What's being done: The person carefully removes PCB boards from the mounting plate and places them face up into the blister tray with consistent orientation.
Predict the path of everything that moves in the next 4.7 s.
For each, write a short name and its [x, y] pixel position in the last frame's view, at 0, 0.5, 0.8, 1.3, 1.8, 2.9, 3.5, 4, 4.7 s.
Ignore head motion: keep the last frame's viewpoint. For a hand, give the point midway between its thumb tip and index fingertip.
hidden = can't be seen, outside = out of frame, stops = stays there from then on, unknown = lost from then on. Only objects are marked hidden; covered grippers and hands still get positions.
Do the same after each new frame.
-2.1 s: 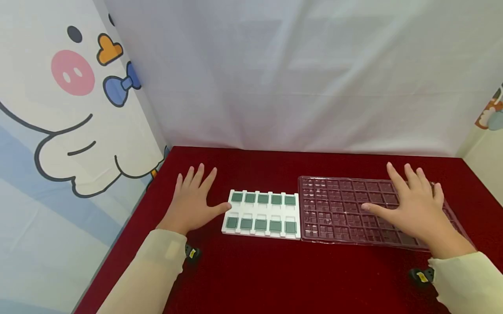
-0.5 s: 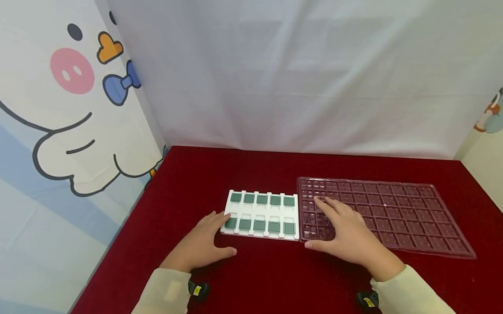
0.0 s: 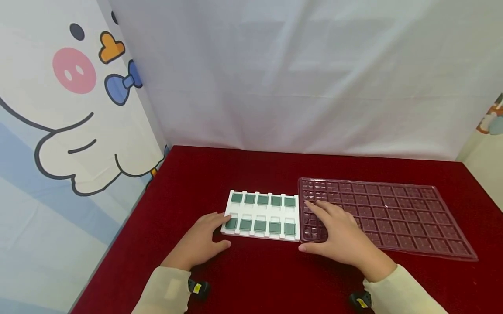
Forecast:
right hand: [296, 219] [283, 224] [281, 223] [281, 224] [281, 225] [281, 225] [281, 225] [282, 225] [290, 227]

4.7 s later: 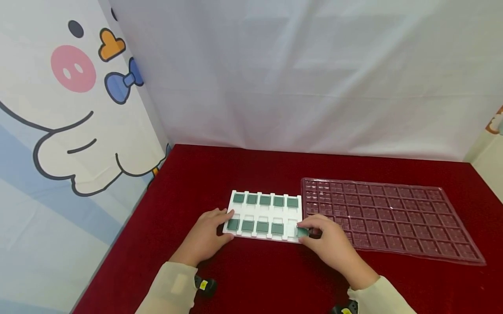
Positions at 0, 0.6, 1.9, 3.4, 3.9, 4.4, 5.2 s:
small square green PCB: [302, 232] [313, 232] stops
right hand: [293, 228] [302, 227] [304, 228] [301, 220] [294, 209] [288, 202] [285, 198]

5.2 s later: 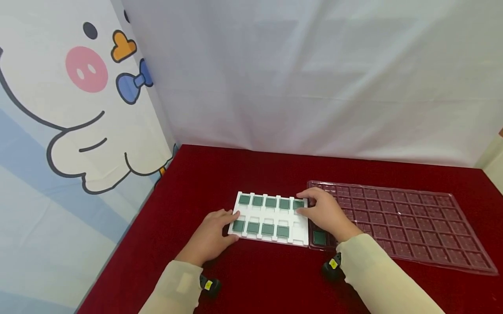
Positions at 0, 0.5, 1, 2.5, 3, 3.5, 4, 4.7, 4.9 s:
small square green PCB: [299, 205] [298, 205] [299, 205] [304, 212] [308, 218] [311, 224] [316, 228] [324, 232] [326, 234]
right hand: [291, 200] [289, 203] [290, 203] [296, 208] [299, 214] [302, 220] [305, 224] [314, 227] [316, 229]

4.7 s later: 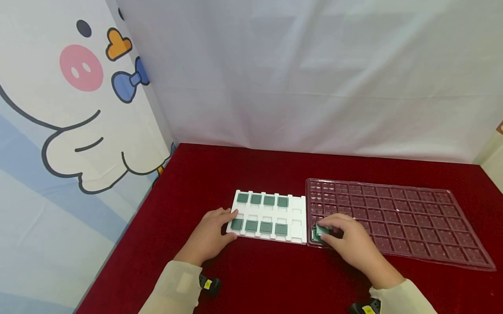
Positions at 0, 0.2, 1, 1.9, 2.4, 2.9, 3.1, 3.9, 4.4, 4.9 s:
small square green PCB: [322, 230] [325, 232] [333, 235] [334, 238] [333, 237] [333, 238] [333, 237] hidden hidden hidden
right hand: [312, 225] [314, 227] [322, 230] [323, 232] [326, 231] [324, 230] [322, 229] [313, 224] [308, 222] [302, 219]

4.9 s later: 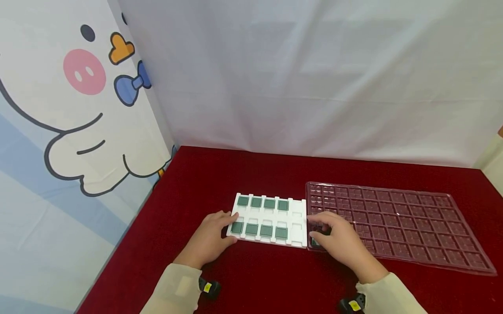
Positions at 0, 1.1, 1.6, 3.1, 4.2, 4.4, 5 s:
right hand: [302, 222] [291, 214] [286, 209] [278, 201] [276, 202] [277, 203] [282, 207]

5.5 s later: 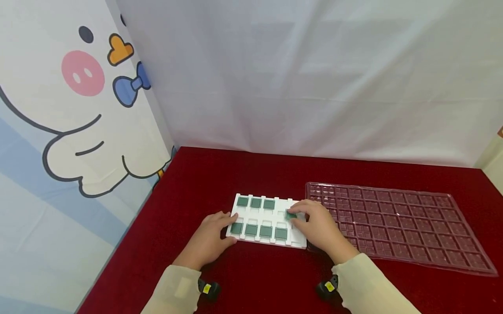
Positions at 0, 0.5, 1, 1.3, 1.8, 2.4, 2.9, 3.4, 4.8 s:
small square green PCB: [291, 215] [295, 220] [298, 224] [301, 226] [306, 229] [313, 231] [323, 234] [328, 236] [345, 242]
right hand: [284, 212] [288, 216] [290, 221] [293, 222] [297, 225] [304, 227] [313, 230] [318, 231] [333, 238]

